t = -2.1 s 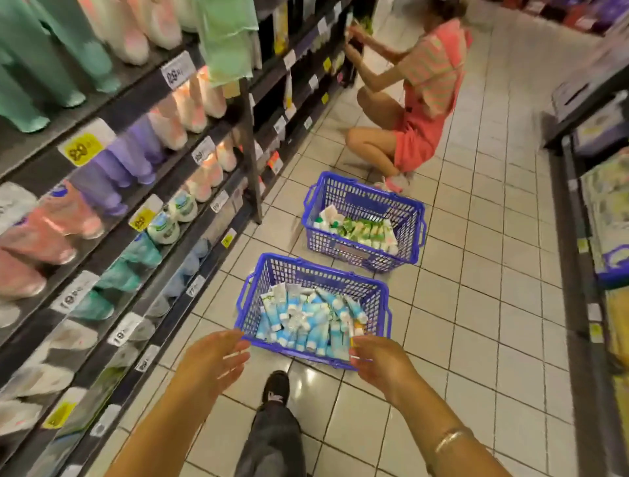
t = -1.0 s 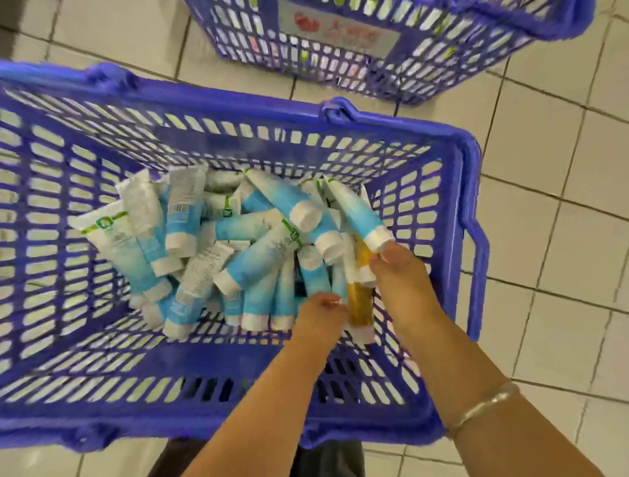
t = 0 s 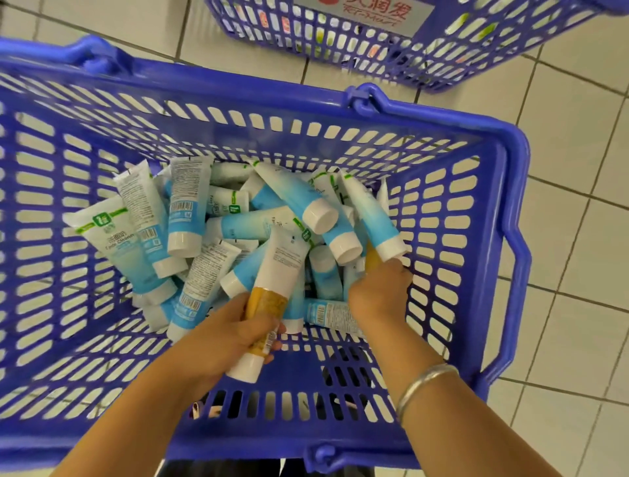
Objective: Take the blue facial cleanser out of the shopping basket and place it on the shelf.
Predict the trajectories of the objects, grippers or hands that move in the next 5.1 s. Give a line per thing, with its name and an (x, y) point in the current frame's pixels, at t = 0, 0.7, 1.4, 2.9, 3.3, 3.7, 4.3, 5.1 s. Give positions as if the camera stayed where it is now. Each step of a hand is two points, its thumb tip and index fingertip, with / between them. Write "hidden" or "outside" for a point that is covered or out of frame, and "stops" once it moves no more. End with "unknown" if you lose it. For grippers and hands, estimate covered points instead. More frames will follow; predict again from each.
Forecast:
white and gold Olay tube: (268, 300) (222, 311) hidden hidden hidden hidden hidden hidden
white and gold Olay tube: (374, 251) (361, 290) hidden hidden hidden hidden hidden hidden
left hand: (279, 319)/(280, 304) (246, 328)/(250, 310) unknown
right hand: (362, 277)/(393, 259) (331, 302)/(330, 301) unknown

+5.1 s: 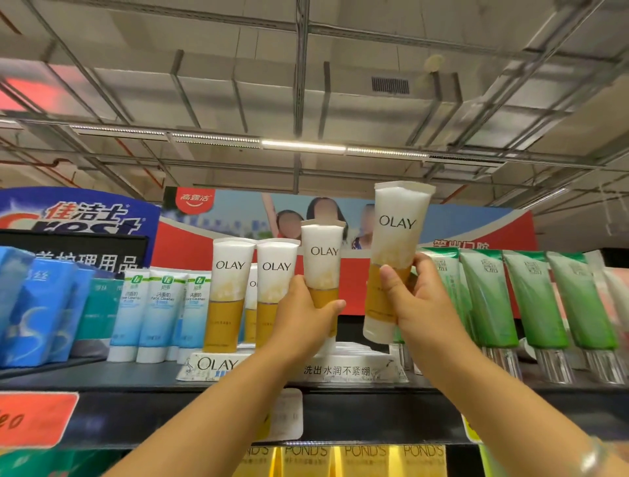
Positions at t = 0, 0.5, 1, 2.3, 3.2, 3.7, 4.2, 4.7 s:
white and gold Olay tube: (393, 262) (367, 288) (367, 298) hidden hidden hidden hidden hidden
left hand: (344, 295)/(323, 284) (342, 310)/(315, 302) (339, 316)/(315, 307) unknown
right hand: (380, 263)/(382, 255) (358, 292)/(361, 277) (361, 305)/(365, 305) unknown

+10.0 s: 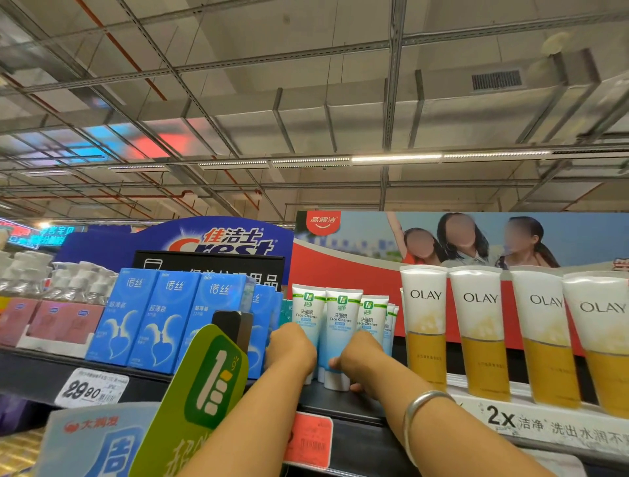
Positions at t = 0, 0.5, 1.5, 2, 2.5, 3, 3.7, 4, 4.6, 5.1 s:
left hand: (304, 350)/(289, 338) (309, 318)/(310, 309) unknown
right hand: (331, 359)/(346, 345) (343, 323)/(344, 327) unknown

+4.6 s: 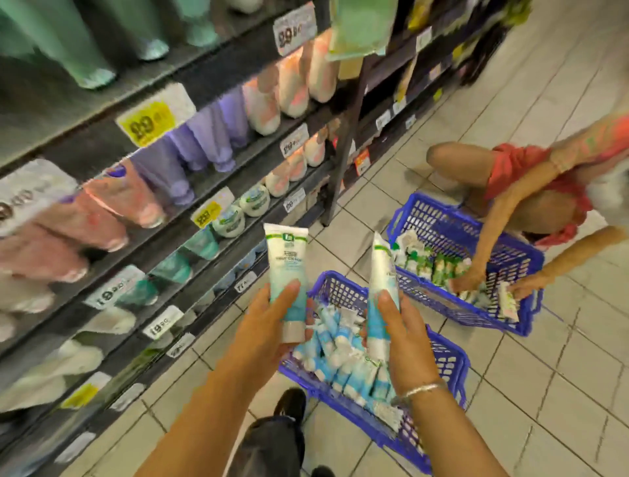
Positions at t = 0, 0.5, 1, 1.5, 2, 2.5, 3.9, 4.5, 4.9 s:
blue and white facial cleanser tube: (287, 282) outside hidden hidden hidden hidden hidden hidden hidden
blue and white facial cleanser tube: (381, 297) outside hidden hidden hidden hidden hidden hidden hidden
right hand: (377, 293)/(373, 291) outside/(105, 473) unknown

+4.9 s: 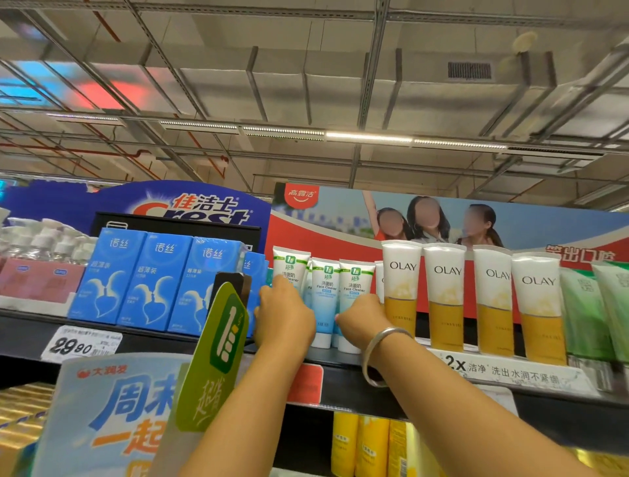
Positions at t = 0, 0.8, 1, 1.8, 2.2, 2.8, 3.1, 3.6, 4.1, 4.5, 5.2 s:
left hand: (294, 304)/(280, 285) outside unknown
right hand: (343, 316)/(357, 307) outside unknown

